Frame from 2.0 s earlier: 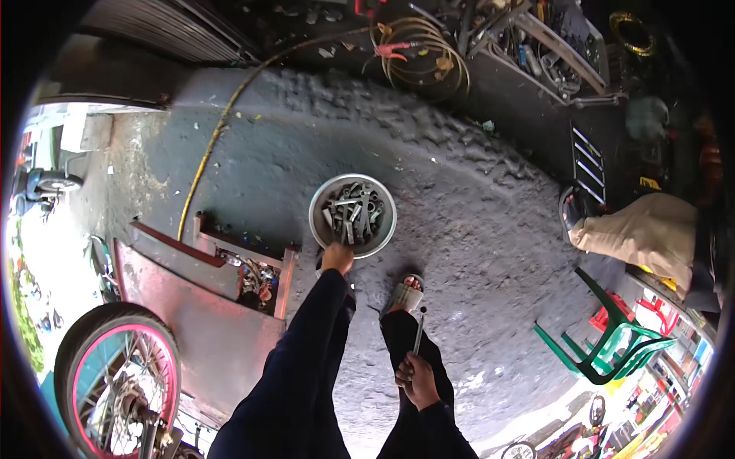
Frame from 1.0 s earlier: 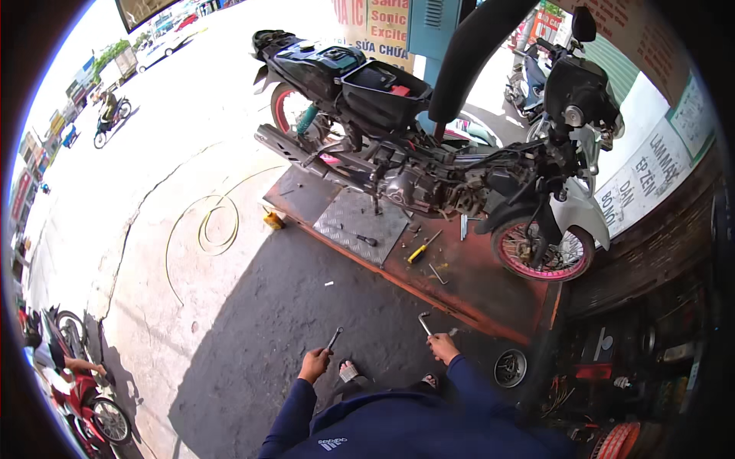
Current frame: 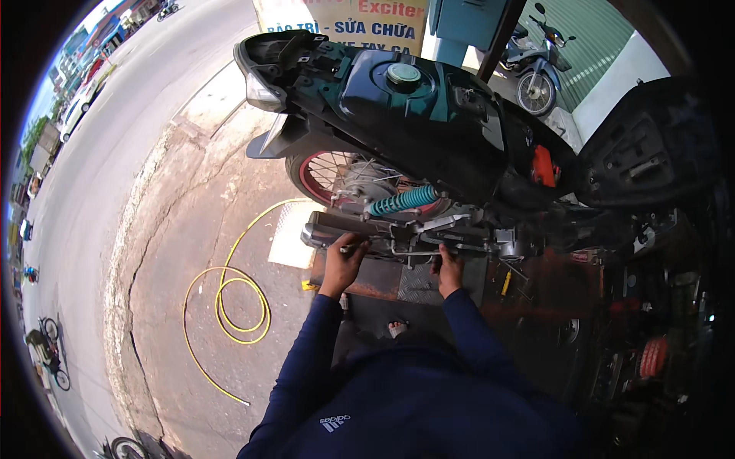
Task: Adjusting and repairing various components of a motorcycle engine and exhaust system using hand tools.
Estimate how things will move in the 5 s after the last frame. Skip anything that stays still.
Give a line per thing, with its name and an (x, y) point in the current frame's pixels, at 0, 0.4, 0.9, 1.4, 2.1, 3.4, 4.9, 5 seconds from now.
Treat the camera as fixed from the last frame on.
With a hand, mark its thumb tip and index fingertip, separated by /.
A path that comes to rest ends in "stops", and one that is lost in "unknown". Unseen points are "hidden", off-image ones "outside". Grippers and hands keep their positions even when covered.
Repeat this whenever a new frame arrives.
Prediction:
combination spanner: (351, 248) (370, 223) hidden hidden hidden hidden hidden hidden
left hand: (366, 244)/(365, 238) (381, 225)/(384, 219) (380, 226)/(386, 220) (381, 222)/(388, 219) (382, 227)/(394, 222) (382, 211)/(382, 214) (401, 215)/(398, 214) (398, 215)/(395, 214)
right hand: (441, 244)/(439, 253) (449, 254)/(445, 265) (449, 254)/(439, 265) (463, 243)/(447, 254) (450, 249)/(435, 258) (459, 243)/(449, 253) (452, 240)/(444, 253) (452, 240)/(444, 253)

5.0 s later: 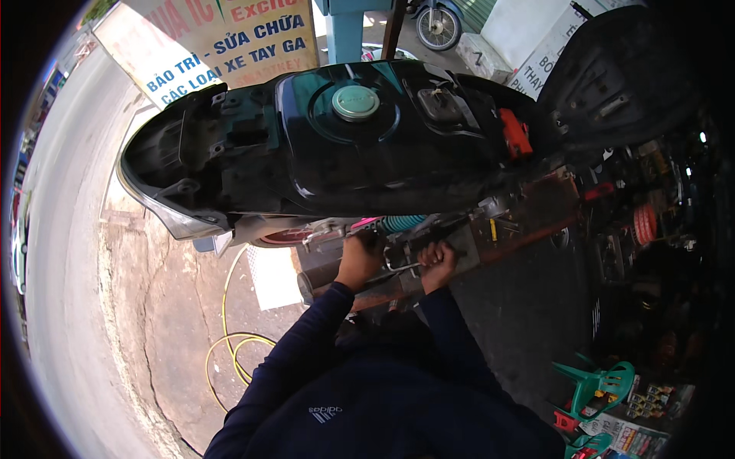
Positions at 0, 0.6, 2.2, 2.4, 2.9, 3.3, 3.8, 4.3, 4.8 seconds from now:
left hand: (384, 242)/(379, 241) (339, 252)/(345, 249) (350, 261)/(355, 250) (341, 256)/(352, 245) (341, 267)/(351, 250) (346, 263)/(353, 250) (343, 260)/(346, 252) (345, 260)/(349, 255) (345, 263)/(353, 255)
right hand: (445, 242)/(442, 256) (446, 241)/(443, 256) (417, 254)/(419, 267) (427, 252)/(427, 267) (455, 248)/(451, 264) (451, 241)/(449, 252) (456, 245)/(453, 255) (446, 241)/(444, 246) (452, 239)/(448, 244)

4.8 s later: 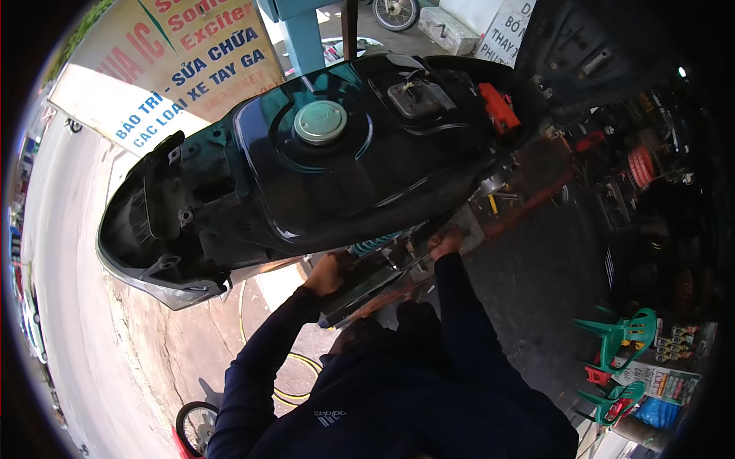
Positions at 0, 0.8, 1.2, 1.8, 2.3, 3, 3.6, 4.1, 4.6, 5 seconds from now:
L-shaped socket wrench: (418, 258) (427, 265) (428, 262) (430, 259) (382, 283) (428, 281) (420, 285) (415, 273) (411, 277) (408, 282)
left hand: (350, 272)/(356, 262) (348, 278)/(356, 270) (356, 269)/(360, 263) (352, 268)/(360, 260) (359, 270)/(363, 261) (364, 257)/(363, 255) (364, 256)/(360, 253) (357, 267)/(359, 257) stops
right hand: (453, 224)/(449, 231) (463, 228)/(461, 241) (350, 260)/(356, 275) (466, 228)/(463, 238) (375, 280)/(384, 285) (428, 299)/(434, 302) (418, 277)/(413, 282) (422, 282)/(417, 281) (418, 290)/(412, 288) (417, 290)/(409, 292)

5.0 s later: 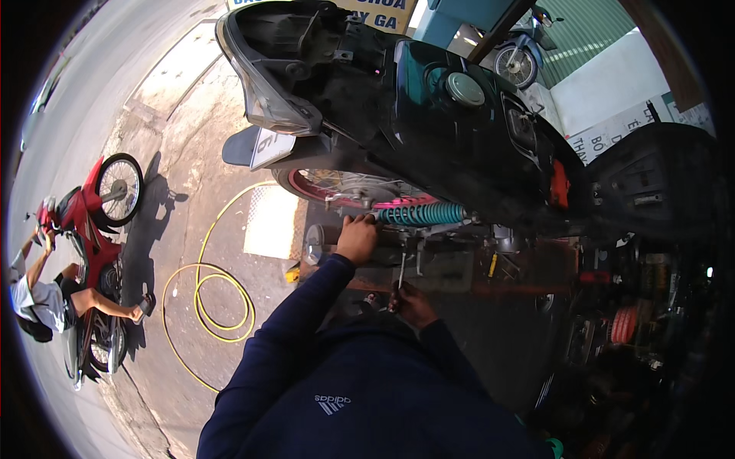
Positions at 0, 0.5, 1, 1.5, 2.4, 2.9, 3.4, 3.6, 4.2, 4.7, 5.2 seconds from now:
left hand: (373, 235)/(379, 227) (373, 233)/(378, 228) (372, 233)/(377, 228) (371, 235)/(378, 227) (296, 281)/(304, 276) (344, 275)/(344, 262) (391, 243)/(394, 236) (398, 237)/(402, 233) (409, 237)/(413, 226) (390, 234)/(395, 228) (388, 216)/(395, 223)
right hand: (404, 287)/(396, 285) (398, 288)/(401, 285) (400, 287)/(396, 283) (399, 289)/(398, 287) (405, 289)/(400, 290) (402, 292)/(395, 293) (400, 286)/(394, 289) (404, 284)/(398, 286) (390, 285)/(388, 288) (385, 275)/(381, 280) (383, 277)/(384, 282)

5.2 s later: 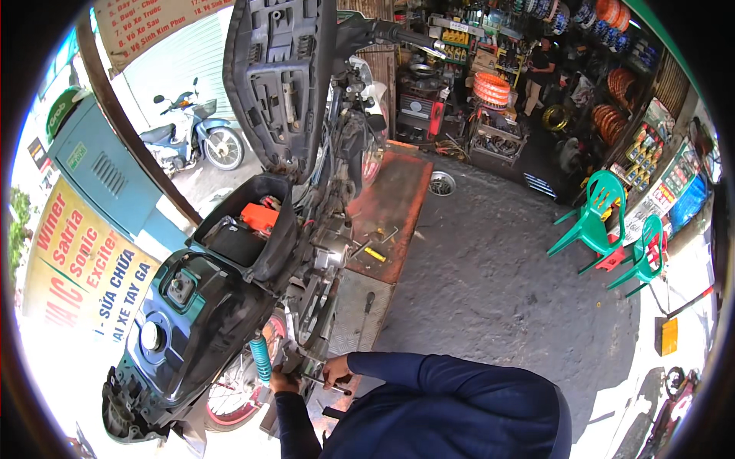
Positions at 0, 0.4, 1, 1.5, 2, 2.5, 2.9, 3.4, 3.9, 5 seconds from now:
L-shaped socket wrench: (326, 384) (327, 382) (328, 383) (325, 389) (310, 377) (325, 371) (311, 354) (309, 354) (310, 357) (309, 371)
left hand: (279, 363)/(288, 358) (281, 362)/(291, 359) (279, 364)/(287, 358) (279, 364)/(287, 357) (276, 368)/(282, 363) (286, 372)/(289, 369) (297, 372)/(290, 368) (293, 371)/(289, 361) (298, 377)/(297, 370) (297, 378)/(289, 364)
right hand: (326, 388)/(332, 388) (322, 387)/(329, 386) (313, 382)/(320, 387) (313, 386)/(316, 382) (311, 380)/(315, 385) (326, 387)/(328, 379) (310, 364)/(316, 362) (303, 368)/(305, 364) (303, 371)/(303, 359) (302, 377)/(308, 373)

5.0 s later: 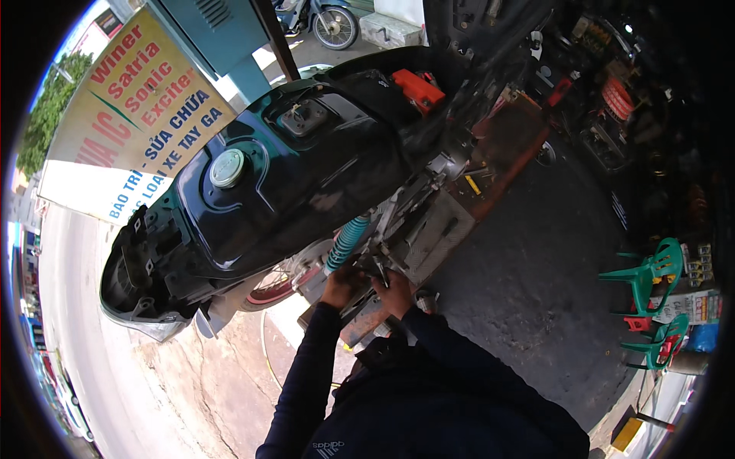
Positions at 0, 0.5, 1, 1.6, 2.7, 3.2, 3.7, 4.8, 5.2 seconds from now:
L-shaped socket wrench: (382, 273) (384, 267) (377, 268) (383, 266) (406, 254) (463, 262) (478, 277) hidden hidden
grey metal footrest bracket: (386, 246) (386, 246) (386, 246) (386, 246) (390, 243) (436, 242) (473, 251) (370, 341) (249, 429)
left hand: (364, 276)/(360, 258) (366, 277)/(366, 273) (367, 274)/(364, 260) (365, 285)/(367, 276) (374, 266)/(365, 255) (406, 262)/(403, 250) (438, 272)/(436, 272) (360, 366)/(370, 366) (265, 441)/(283, 438)
right hand: (373, 278)/(379, 276) (376, 277)/(378, 278) (375, 277)/(378, 264) (380, 273)/(384, 274) (397, 259)/(399, 268) (443, 266)/(447, 276) (477, 254)/(470, 255) (379, 363)/(381, 337) (277, 437)/(274, 418)

